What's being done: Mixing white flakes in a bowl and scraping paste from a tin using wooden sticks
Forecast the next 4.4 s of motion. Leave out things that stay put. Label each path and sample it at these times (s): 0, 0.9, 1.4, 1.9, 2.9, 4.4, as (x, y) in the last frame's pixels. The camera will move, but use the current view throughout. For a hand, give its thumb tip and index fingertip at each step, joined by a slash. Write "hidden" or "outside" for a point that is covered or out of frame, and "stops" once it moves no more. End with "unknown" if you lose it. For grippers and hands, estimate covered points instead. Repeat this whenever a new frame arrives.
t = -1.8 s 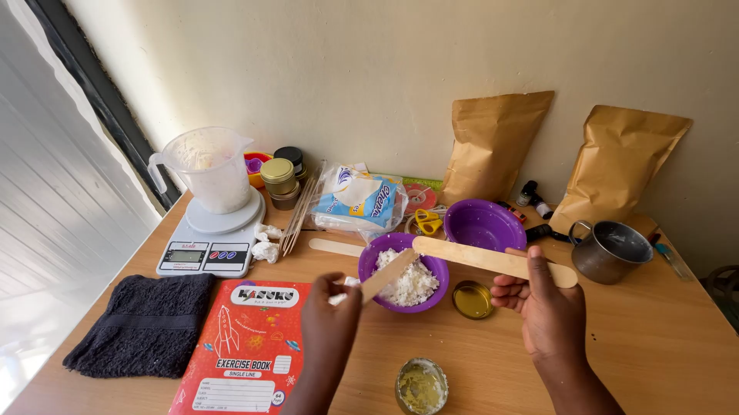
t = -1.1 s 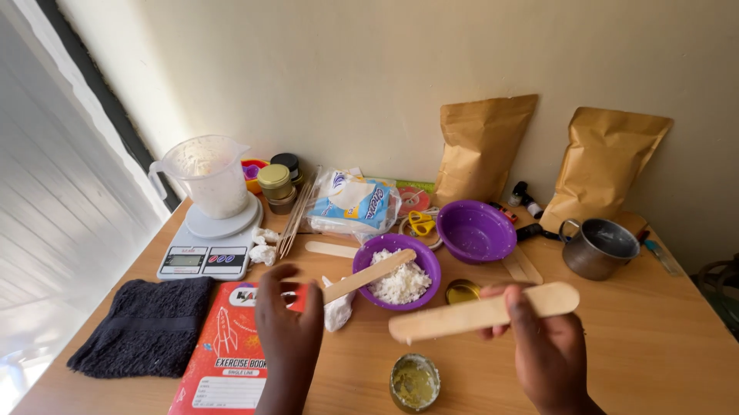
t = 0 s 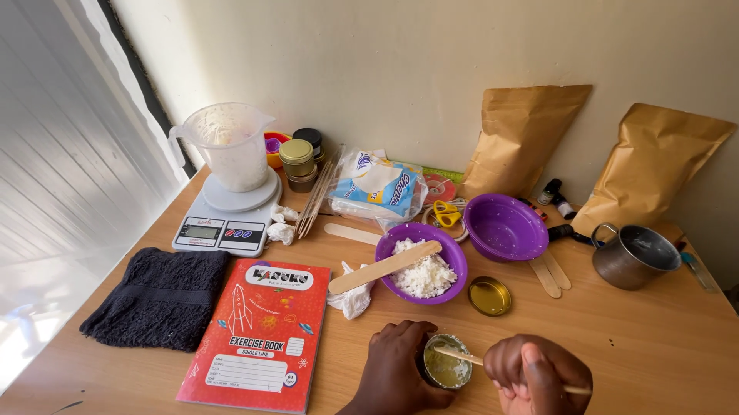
wide wooden craft stick: (512, 369) (506, 358) (498, 358) (507, 356) (497, 360) (505, 365)
left hand: (453, 393)/(437, 332) (449, 391)/(443, 343) (452, 397)/(447, 366) (447, 393)/(444, 340) (448, 384)/(446, 339) (449, 392)/(450, 346)
right hand: (526, 351)/(526, 398) (512, 347)/(510, 379) (496, 342)/(489, 366) (520, 347)/(523, 382) (495, 357)/(497, 369) (505, 366)/(515, 385)

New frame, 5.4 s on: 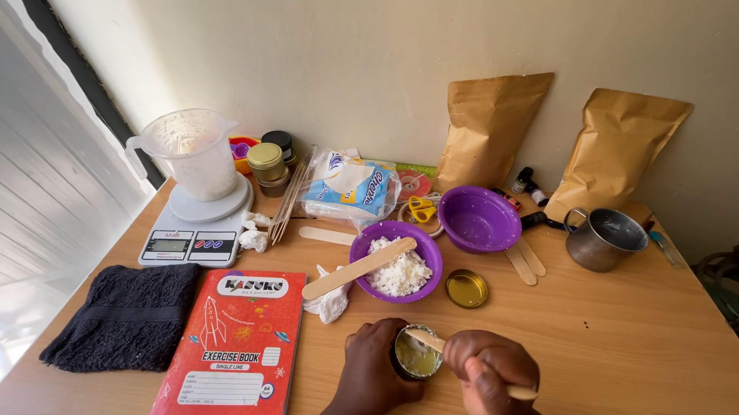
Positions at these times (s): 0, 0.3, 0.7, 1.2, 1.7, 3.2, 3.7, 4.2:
wide wooden craft stick: (472, 362) (449, 365) (477, 359) (453, 356) (456, 360) (480, 358) (450, 365) (454, 367)
left hand: (419, 386)/(410, 330) (418, 385)/(408, 330) (425, 390)/(409, 322) (423, 374)/(409, 329) (430, 383)/(407, 340) (429, 395)/(405, 315) (425, 376)/(410, 333) (424, 378)/(406, 336)
right hand: (474, 365)/(491, 386) (433, 366)/(447, 385) (482, 359)/(494, 381) (444, 359)/(438, 369) (443, 363)/(460, 381) (487, 356)/(485, 382) (432, 368)/(446, 388) (438, 369)/(452, 389)

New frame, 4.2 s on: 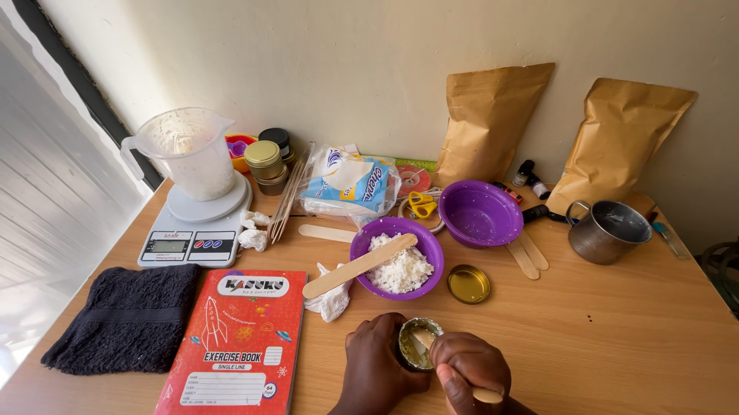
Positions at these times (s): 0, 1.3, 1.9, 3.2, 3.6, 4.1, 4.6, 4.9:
wide wooden craft stick: (458, 365) (476, 365) (452, 369) (467, 342) (470, 338) (468, 346) (459, 358) (467, 349)
right hand: (442, 368)/(457, 388) (472, 377)/(480, 397) (447, 393)/(460, 401) (469, 334)/(473, 358) (474, 318)/(482, 352) (469, 323)/(479, 359) (453, 364)/(466, 383) (466, 332)/(475, 362)

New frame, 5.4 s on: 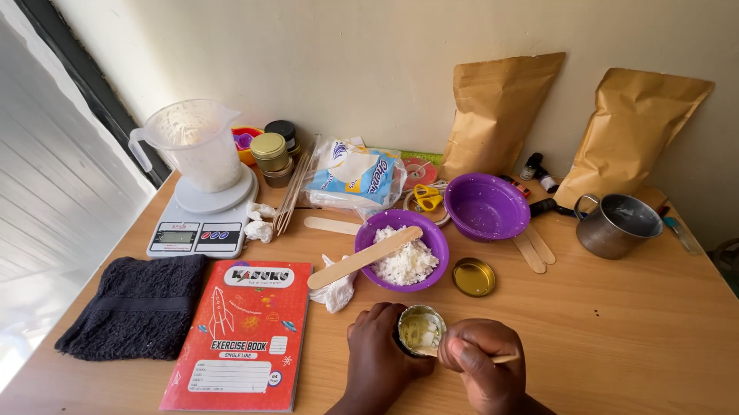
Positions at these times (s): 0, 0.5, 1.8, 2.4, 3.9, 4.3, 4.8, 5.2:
wide wooden craft stick: (469, 355) (465, 341) (477, 352) (449, 355) (465, 359) (468, 335) (456, 348) (447, 364)
left hand: (432, 361)/(413, 318) (429, 359)/(413, 318) (431, 366)/(415, 317) (426, 353)/(410, 318) (429, 369)/(425, 321) (429, 377)/(426, 321) (431, 368)/(425, 324) (433, 359)/(418, 320)
right hand: (456, 343)/(471, 370) (455, 336)/(465, 360) (473, 364)/(486, 384) (422, 364)/(448, 377) (450, 375)/(472, 386) (463, 321)/(472, 346) (439, 351)/(453, 372) (422, 391)/(450, 398)

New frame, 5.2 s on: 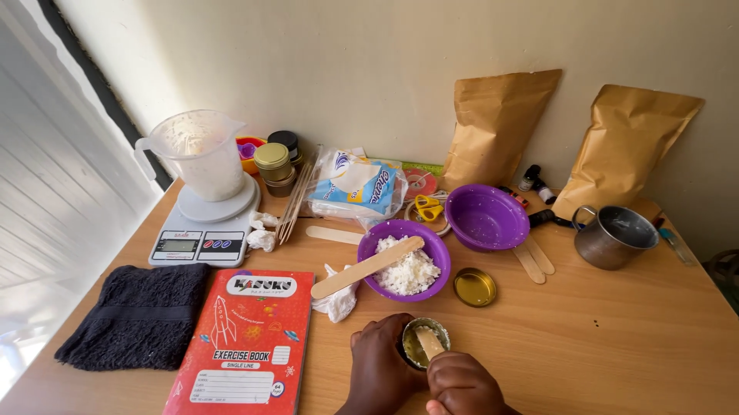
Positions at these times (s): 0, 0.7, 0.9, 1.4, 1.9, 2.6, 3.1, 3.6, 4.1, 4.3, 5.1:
wide wooden craft stick: (450, 375) (434, 376) (435, 374) (460, 367) (465, 366) (463, 374) (492, 352) (475, 365) (477, 333) (476, 366) (461, 351)
left hand: (435, 370)/(419, 331) (424, 365)/(420, 330) (415, 360)/(419, 333) (435, 382)/(421, 331) (429, 387)/(427, 333) (429, 388)/(426, 335) (428, 387)/(412, 314) (431, 388)/(420, 334) (430, 392)/(427, 335) (433, 392)/(432, 346) (434, 391)/(422, 332)
right hand: (425, 402)/(453, 410) (422, 407)/(432, 406) (402, 409)/(433, 408) (443, 376)/(460, 391) (453, 374)/(470, 388) (452, 397)/(468, 404) (499, 345)/(496, 374) (482, 358)/(473, 386) (506, 301)/(493, 340) (474, 366)/(473, 383) (448, 332)/(454, 365)

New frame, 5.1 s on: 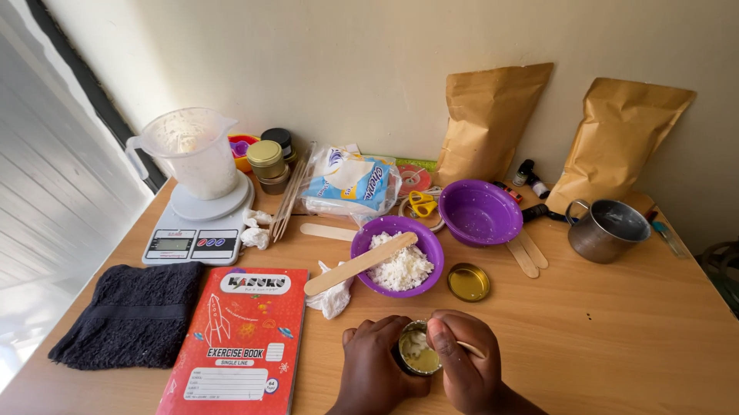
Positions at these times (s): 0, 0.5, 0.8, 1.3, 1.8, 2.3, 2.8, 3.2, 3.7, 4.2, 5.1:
wide wooden craft stick: (450, 342) (466, 330) (475, 333) (501, 250) (476, 260) (479, 237) (490, 239) (428, 285) (455, 271) (471, 244) (461, 248)
small round gold tin of paste: (419, 348) (419, 348) (408, 337) (412, 232) (410, 228) (407, 227) (390, 216) (398, 225) (416, 239) (408, 232) (399, 224)
left hand: (427, 383)/(416, 325) (420, 380)/(417, 325) (417, 358)/(401, 302) (393, 245)/(414, 202) (389, 239)/(418, 206) (396, 236)/(417, 208) (382, 238)/(388, 195) (399, 241)/(397, 200) (404, 243)/(419, 212) (396, 234)/(411, 210) (406, 228)/(392, 207)
right hand: (437, 324)/(444, 357) (474, 293)/(463, 320) (472, 328)/(455, 328) (511, 251)/(488, 245) (464, 256)/(452, 250) (489, 225)/(467, 234) (505, 239)/(481, 237) (415, 292)/(411, 285) (432, 272)/(435, 264) (484, 226)/(473, 235) (477, 235)/(459, 237)

